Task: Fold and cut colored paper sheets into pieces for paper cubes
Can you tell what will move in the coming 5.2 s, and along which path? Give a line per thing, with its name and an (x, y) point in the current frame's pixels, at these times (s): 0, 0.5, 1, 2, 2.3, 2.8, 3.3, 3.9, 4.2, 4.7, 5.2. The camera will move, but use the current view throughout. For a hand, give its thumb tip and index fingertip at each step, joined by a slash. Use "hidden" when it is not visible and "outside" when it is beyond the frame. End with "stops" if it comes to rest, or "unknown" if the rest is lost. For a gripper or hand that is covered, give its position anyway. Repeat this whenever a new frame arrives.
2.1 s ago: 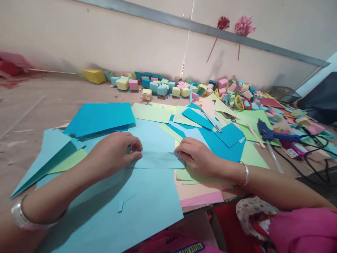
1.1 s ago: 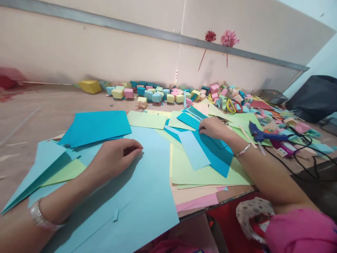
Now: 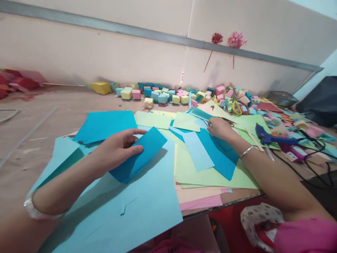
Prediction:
dark blue folded paper strip: (140, 155) (139, 163) (144, 164) (149, 165) (150, 165) (149, 165) (149, 164) (144, 160) (145, 168) (148, 171) (148, 172)
metal craft knife: (203, 121) (191, 124) (179, 143) (182, 143) (181, 140) (184, 143) (181, 141) (176, 148) (172, 156) (169, 161) (169, 163)
left hand: (147, 146)/(145, 138) (144, 156)/(144, 152) (145, 161)/(152, 152) (145, 155)/(157, 153) (146, 154)/(151, 153) (144, 153)/(146, 157) (144, 153)/(146, 158) (140, 146)/(144, 149) (149, 155)/(149, 157) (154, 171)/(147, 169) (153, 172)/(147, 169)
right hand: (209, 127)/(209, 126) (203, 126)/(198, 127) (190, 141)/(184, 141) (194, 137)/(186, 137) (196, 135)/(187, 134) (195, 135)/(188, 137) (196, 133)/(188, 135) (189, 141)/(181, 143) (182, 151)/(176, 152) (183, 156)/(175, 159) (184, 157)/(176, 161)

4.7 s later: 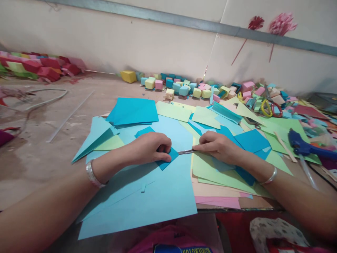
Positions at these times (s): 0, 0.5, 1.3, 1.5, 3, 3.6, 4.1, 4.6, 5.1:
dark blue folded paper strip: (165, 157) (165, 159) (166, 158) (166, 158) (171, 158) (225, 106) (237, 151) (224, 171) (224, 171)
metal craft knife: (188, 152) (188, 153) (176, 165) (175, 166) (229, 128) stops
light green folded paper: (174, 111) (174, 111) (174, 111) (174, 111) (174, 111) (174, 111) (174, 111) (169, 108) (163, 129)
left hand: (171, 159)/(165, 155) (171, 159)/(165, 156) (170, 159)/(164, 155) (170, 159)/(164, 155) (176, 161)/(168, 159) (174, 141)/(168, 145) (174, 142)/(167, 144) (171, 143)/(167, 146) unknown
right hand: (201, 149)/(192, 151) (202, 151)/(193, 153) (190, 163)/(181, 161) (189, 166)/(181, 165) (191, 167)/(190, 152) (231, 113)/(236, 116) (226, 133)/(225, 133) (184, 117)/(183, 119) (172, 157)/(170, 151)

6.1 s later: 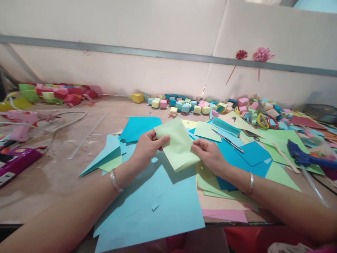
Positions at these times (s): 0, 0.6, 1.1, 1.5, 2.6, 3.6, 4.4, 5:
light green folded paper: (177, 143) (179, 141) (186, 139) (186, 147) (193, 147) (260, 148) (254, 151) (254, 151)
dark blue square paper sheet: (139, 128) (139, 128) (139, 128) (139, 128) (139, 128) (139, 128) (139, 128) (148, 128)
left hand: (172, 137)/(168, 133) (169, 133)/(166, 141) (172, 137)/(166, 140) (172, 137)/(166, 145) (178, 144)/(173, 148) (147, 114)/(153, 126) (145, 117)/(153, 125) (151, 139)/(151, 140)
right hand: (191, 146)/(192, 149) (194, 146)/(194, 142) (201, 137)/(204, 131) (199, 139)/(202, 131) (207, 130)/(205, 130) (269, 137)/(274, 142) (181, 221)/(170, 187) (202, 121)/(197, 118)

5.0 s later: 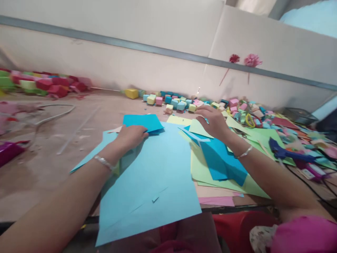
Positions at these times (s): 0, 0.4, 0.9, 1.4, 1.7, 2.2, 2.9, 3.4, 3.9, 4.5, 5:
light blue paper strip: hidden hidden hidden (207, 162) (239, 144) stops
dark blue folded paper strip: (215, 160) (215, 160) (215, 160) (219, 146) (249, 129) (245, 135) stops
dark blue square paper sheet: (145, 124) (159, 124) (170, 130) (174, 128) (175, 128) (180, 130) (191, 133) (191, 133) (188, 133) (186, 137) (188, 152)
left hand: (148, 135)/(148, 136) (155, 130)/(154, 134) (167, 142)/(169, 142) (165, 141)/(167, 141) (166, 139)/(165, 140) unknown
right hand: (198, 118)/(193, 116) (193, 143)/(190, 129) (210, 165)/(209, 144) (214, 151)/(212, 130) (239, 132)/(239, 113) (235, 124)/(236, 113) (206, 132)/(208, 133) (207, 132)/(207, 121) (206, 131)/(205, 129) (203, 133)/(201, 137) (200, 136)/(200, 140)

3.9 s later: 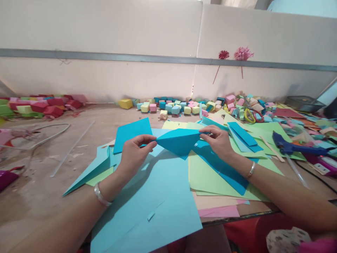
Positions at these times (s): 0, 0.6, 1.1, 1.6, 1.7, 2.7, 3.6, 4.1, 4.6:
dark blue square paper sheet: (179, 141) (178, 145) (183, 161) (182, 151) (184, 148) (202, 157) (189, 158) (184, 150) (179, 146)
left hand: (158, 142)/(156, 140) (169, 165)/(171, 167) (193, 159)/(193, 155) (184, 176)/(185, 181) (185, 175)/(184, 181) (183, 132)/(200, 144) (180, 132)/(198, 143) (178, 136)/(183, 131) unknown
right hand: (200, 135)/(199, 132) (198, 136)/(197, 140) (196, 140)/(197, 144) (198, 137)/(198, 142) (200, 135)/(199, 139) (201, 130)/(201, 130) (192, 134)/(189, 133) (194, 134)/(186, 125) (190, 149)/(181, 154)

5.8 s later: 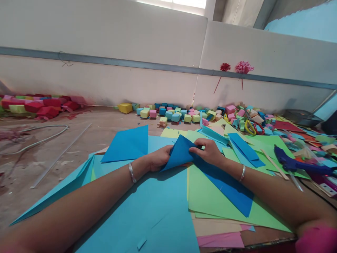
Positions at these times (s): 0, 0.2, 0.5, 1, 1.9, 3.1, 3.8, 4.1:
dark blue square paper sheet: (180, 153) (183, 150) (184, 146) (187, 151) (195, 150) (197, 149) (194, 159) (199, 160)
left hand: (185, 164)/(189, 156) (184, 164)/(189, 158) (182, 145)/(186, 149) (185, 151)/(178, 158) (185, 154)/(181, 158) (176, 148)/(173, 153) (170, 163)/(169, 165) (186, 159)/(193, 153)
right hand: (190, 148)/(195, 151) (193, 144)/(198, 146) (194, 142)/(201, 144) (191, 143)/(192, 138) (199, 136)/(199, 139) (199, 135)/(200, 139) (194, 147)/(194, 150) (193, 147)/(193, 150)

